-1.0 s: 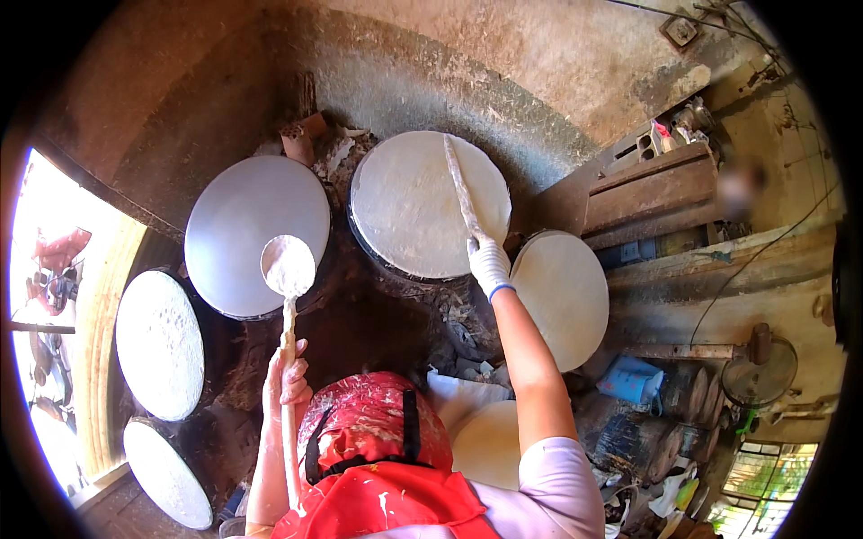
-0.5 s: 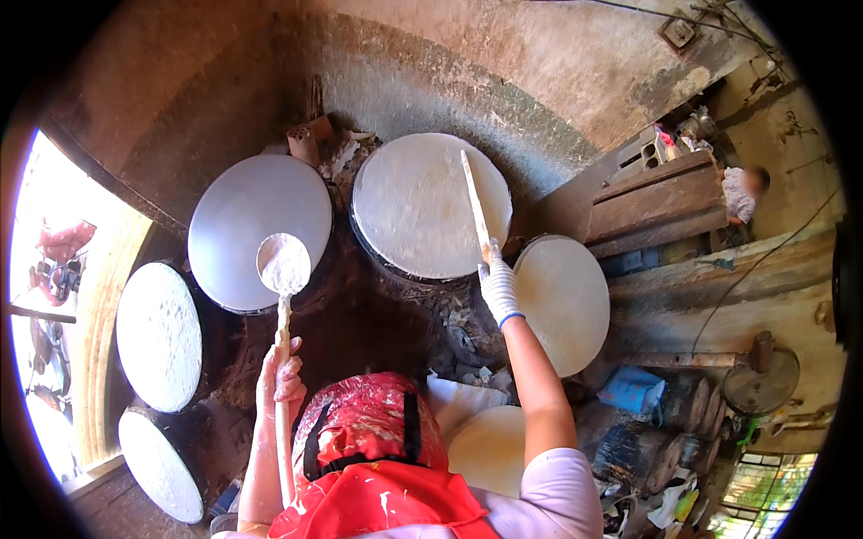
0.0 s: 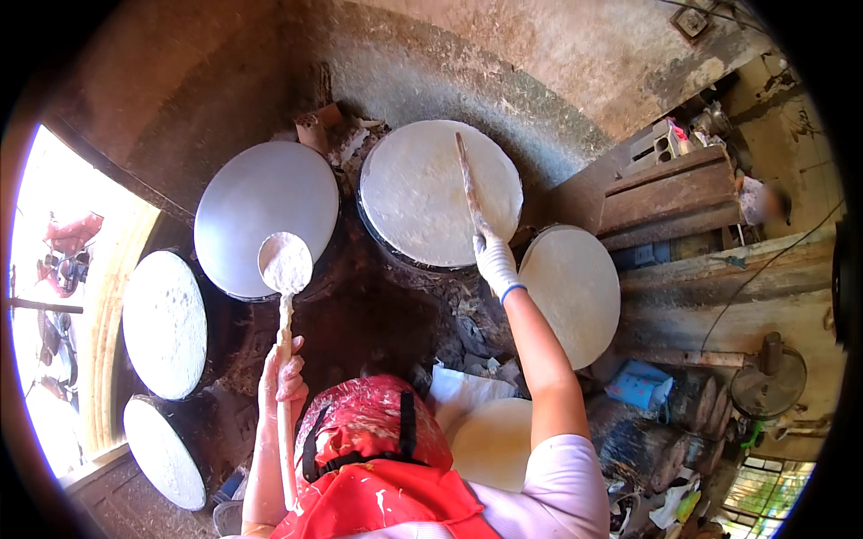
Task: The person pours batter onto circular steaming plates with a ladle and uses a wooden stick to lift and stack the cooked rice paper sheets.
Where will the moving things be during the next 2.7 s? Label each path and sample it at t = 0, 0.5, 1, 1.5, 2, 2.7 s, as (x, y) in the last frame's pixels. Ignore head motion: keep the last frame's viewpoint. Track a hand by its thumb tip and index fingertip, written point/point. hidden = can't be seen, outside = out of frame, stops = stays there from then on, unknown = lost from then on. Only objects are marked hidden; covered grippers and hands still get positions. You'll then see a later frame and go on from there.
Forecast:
long-handled batter ladle: (285, 330) (281, 335) (285, 332) (285, 335) (293, 338) (258, 407)
flat wooden stick: (469, 189) (471, 184) (455, 184) (453, 180) (472, 196) (471, 224)
left hand: (272, 348)/(298, 340) (270, 352)/(294, 344) (274, 349)/(298, 342) (274, 354)/(299, 344) (282, 352)/(308, 343) (248, 421)/(268, 408)
right hand: (477, 239)/(479, 224) (481, 232)/(484, 222) (473, 234)/(475, 222) (470, 230)/(473, 218) (478, 250)/(482, 240) (465, 286)/(472, 270)

